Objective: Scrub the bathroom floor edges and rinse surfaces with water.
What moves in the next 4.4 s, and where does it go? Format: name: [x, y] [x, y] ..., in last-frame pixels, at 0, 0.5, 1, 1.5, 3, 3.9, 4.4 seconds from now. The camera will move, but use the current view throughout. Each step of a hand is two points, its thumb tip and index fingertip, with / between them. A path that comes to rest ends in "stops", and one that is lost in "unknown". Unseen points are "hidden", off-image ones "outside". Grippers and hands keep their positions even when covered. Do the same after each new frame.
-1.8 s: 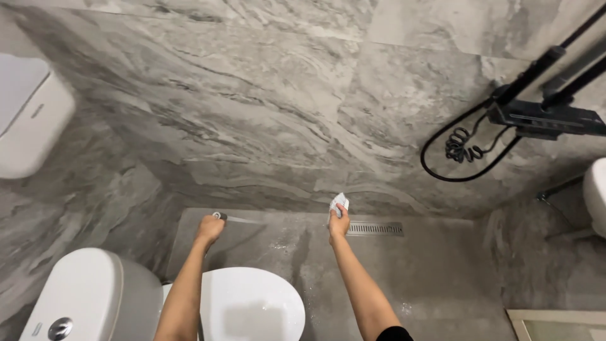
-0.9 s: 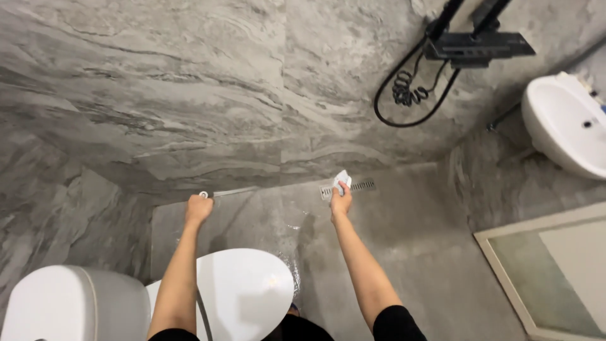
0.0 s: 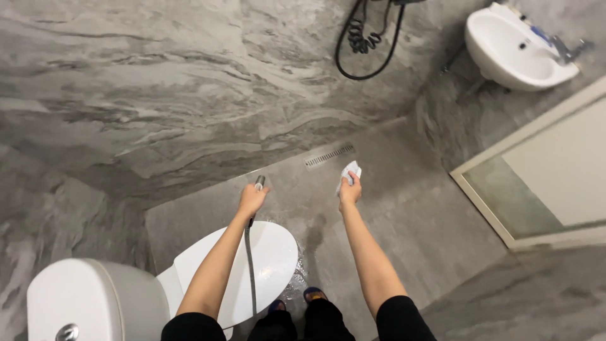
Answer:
chrome handheld bidet sprayer: [259, 183] [170, 257] outside outside outside outside outside
white scrub brush: [349, 175] [270, 164] [183, 241] [144, 304] [131, 318] [113, 290] [121, 292]
left hand: [269, 187]/[262, 195] [187, 236]/[188, 249] outside outside outside outside outside
right hand: [344, 177]/[350, 170] [268, 172]/[268, 164] [187, 249]/[182, 240] [150, 313]/[141, 304] [136, 322]/[127, 317] [118, 294]/[109, 288] [128, 295]/[119, 291]

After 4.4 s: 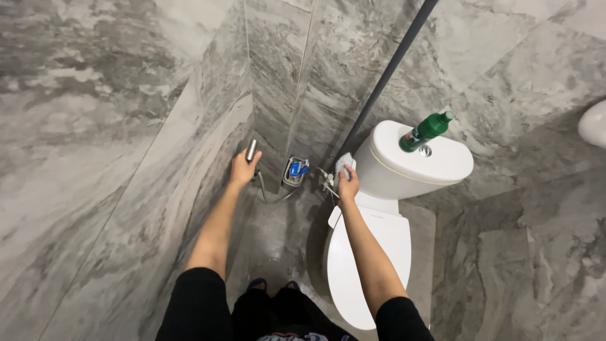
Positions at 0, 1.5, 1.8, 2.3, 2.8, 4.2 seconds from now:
chrome handheld bidet sprayer: [252, 151] [252, 186] [252, 186] [252, 186] [252, 186] hidden
white scrub brush: [345, 166] [342, 157] [351, 155] [360, 174] [417, 241] outside
left hand: [262, 151]/[256, 151] [271, 171]/[272, 179] [286, 155]/[281, 163] [310, 167]/[299, 174] [390, 230]/[377, 221] outside
right hand: [341, 171]/[345, 164] [338, 162]/[342, 155] [347, 161]/[351, 152] [357, 179]/[361, 170] [412, 245]/[418, 237] outside

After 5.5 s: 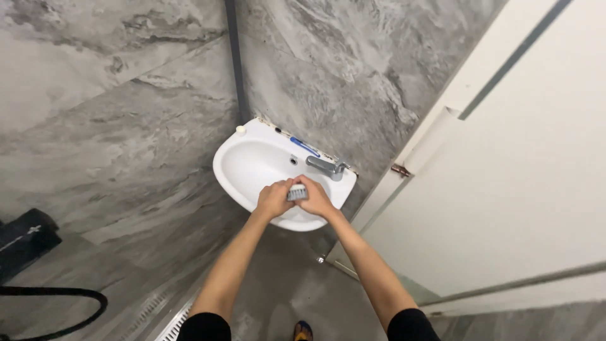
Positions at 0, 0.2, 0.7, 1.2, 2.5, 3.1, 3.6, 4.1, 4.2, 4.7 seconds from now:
white scrub brush: [297, 192] [291, 182] [295, 187] [298, 188] [297, 186] [297, 189] [301, 197] [302, 209] stops
left hand: [295, 205]/[292, 184] [298, 187]/[284, 175] [300, 180]/[290, 181] [302, 178]/[300, 176] [303, 178]/[294, 178] [294, 172]/[292, 170] [300, 173]/[304, 161] [313, 182]/[316, 183] [308, 180]/[315, 180] [304, 185]/[303, 181]
right hand: [295, 200]/[293, 183] [303, 166]/[306, 156] [305, 166]/[310, 170] [302, 171]/[305, 173] [322, 168]/[328, 167] [303, 192]/[307, 192] [307, 188]/[300, 188] [303, 194]/[298, 193] [304, 192]/[298, 193] [309, 187]/[309, 183]

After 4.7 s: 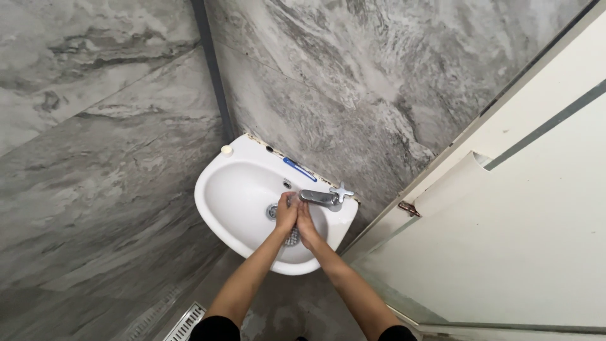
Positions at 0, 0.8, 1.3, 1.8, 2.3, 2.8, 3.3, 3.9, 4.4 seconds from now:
white scrub brush: [293, 222] [295, 202] [294, 208] [299, 198] [285, 184] [286, 183] [282, 181] [237, 196] [122, 289]
chrome cross-shaped faucet handle: [342, 192] [342, 192] [342, 192] [342, 192] [342, 192] [347, 181] stops
left hand: [296, 200]/[294, 194] [298, 194]/[289, 188] [295, 194]/[287, 195] [304, 200]/[285, 180] [291, 182]/[271, 172] [291, 182]/[271, 171] [284, 189]/[273, 165] [244, 209]/[232, 185] [142, 293]/[106, 283]
right hand: [301, 201]/[302, 194] [305, 196]/[306, 188] [302, 199]/[286, 201] [306, 202]/[297, 198] [307, 194]/[309, 188] [333, 177]/[341, 175] [302, 184]/[307, 173] [257, 201]/[259, 184] [158, 278]/[150, 257]

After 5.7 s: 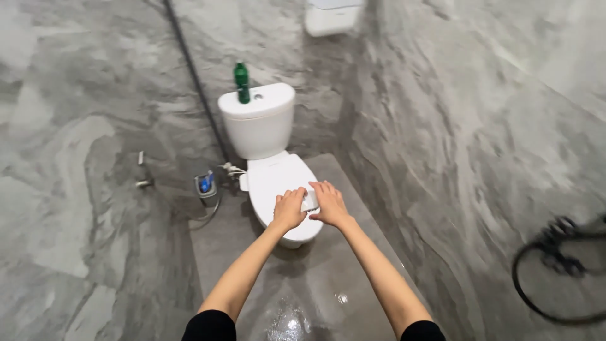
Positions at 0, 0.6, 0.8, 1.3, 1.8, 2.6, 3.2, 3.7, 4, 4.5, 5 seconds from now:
white scrub brush: [309, 201] [248, 167] [244, 148] [258, 123] [294, 119] [425, 171] [580, 228] outside outside outside outside
green cleaner bottle: [241, 82] [241, 82] [241, 82] [241, 82] [254, 82] [409, 132] [561, 194] outside outside outside outside
left hand: [304, 212]/[305, 193] [251, 175]/[245, 159] [247, 157]/[241, 139] [247, 120]/[236, 108] [268, 89]/[247, 78] [411, 144]/[409, 125] [555, 212]/[564, 189] outside outside outside outside
right hand: [310, 218]/[310, 182] [250, 179]/[247, 160] [247, 160]/[249, 144] [265, 136]/[269, 122] [297, 132]/[304, 119] [431, 186]/[437, 172] [580, 254]/[593, 237] outside outside outside outside

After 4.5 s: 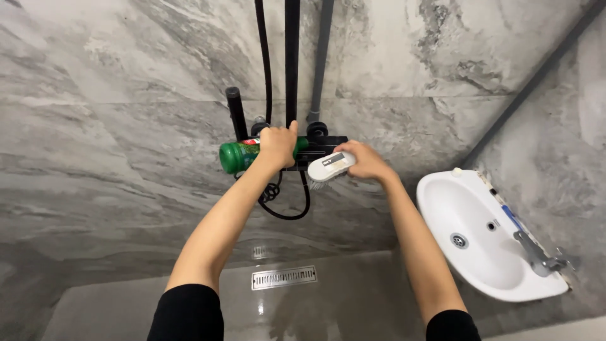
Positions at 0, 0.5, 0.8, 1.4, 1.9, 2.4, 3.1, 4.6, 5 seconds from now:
white scrub brush: [331, 167] [334, 149] [340, 136] [349, 142] [349, 142] [349, 142] [349, 142] [349, 142] [318, 133]
green cleaner bottle: [262, 153] [225, 163] [258, 163] [367, 166] [458, 196] [496, 201] [502, 173] [511, 169] [511, 169]
left hand: [287, 160]/[292, 125] [260, 165]/[255, 133] [275, 157]/[251, 127] [385, 161]/[369, 124] [480, 196]/[463, 161] [515, 206]/[503, 174] [513, 177]/[512, 147] [417, 157]/[411, 147] [337, 140]/[326, 140]
right hand: [350, 170]/[335, 152] [349, 160]/[342, 137] [347, 147]/[355, 129] [399, 147]/[396, 143] [458, 214]/[462, 196] [476, 213]/[489, 195] [482, 184]/[500, 173] [393, 178]/[400, 163] [338, 156]/[333, 153]

